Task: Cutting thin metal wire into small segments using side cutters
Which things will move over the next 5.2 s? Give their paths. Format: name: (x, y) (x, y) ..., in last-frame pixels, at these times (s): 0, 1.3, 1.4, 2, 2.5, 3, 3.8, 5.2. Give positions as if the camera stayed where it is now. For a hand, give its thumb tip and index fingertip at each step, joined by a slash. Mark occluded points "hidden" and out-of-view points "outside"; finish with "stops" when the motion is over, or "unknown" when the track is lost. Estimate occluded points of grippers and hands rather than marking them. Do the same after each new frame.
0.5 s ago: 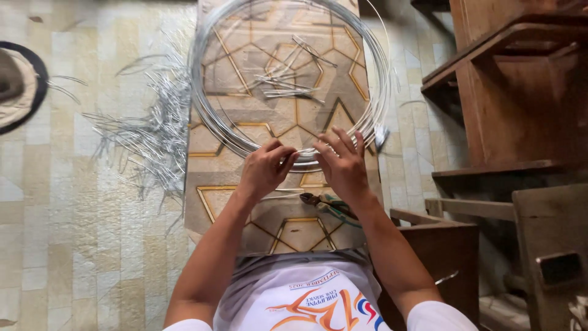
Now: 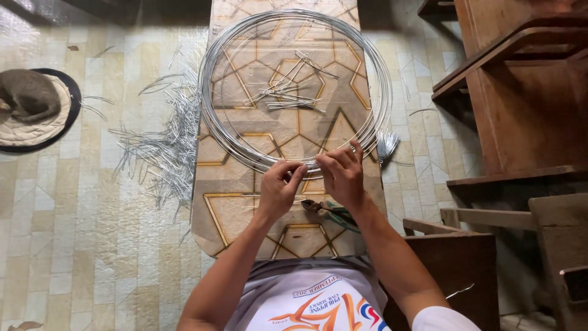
short straight wire piece: (255, 194) (255, 194) (255, 194) (291, 190) (286, 163) (284, 136) (270, 130) (249, 120)
small cut wire segment: (303, 162) (307, 129) hidden hidden hidden hidden hidden hidden
left hand: (305, 167)/(306, 165) (304, 135)/(306, 130) (308, 132)/(310, 115) (289, 206)/(290, 194) (271, 170)/(274, 165) (275, 130)/(274, 129) (281, 135)/(280, 133) (253, 121)/(251, 122)
right hand: (318, 160)/(315, 157) (312, 165)/(311, 163) (313, 165)/(312, 162) (309, 166)/(309, 163) (308, 166)/(310, 161) (309, 163)/(314, 160) (302, 139)/(302, 138) (268, 161)/(278, 169)

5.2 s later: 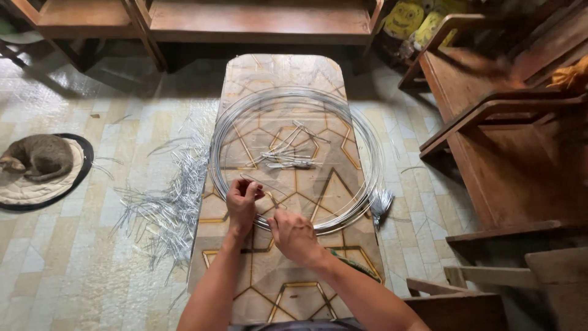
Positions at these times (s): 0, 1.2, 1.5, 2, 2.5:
short straight wire piece: (254, 184) (269, 185) (281, 195) stops
left hand: (255, 182)/(253, 183) (264, 182)/(262, 180) (281, 194)/(278, 187) (285, 196)/(284, 190) (285, 194)/(286, 190)
right hand: (268, 219)/(278, 227) (294, 202)/(293, 198) stops

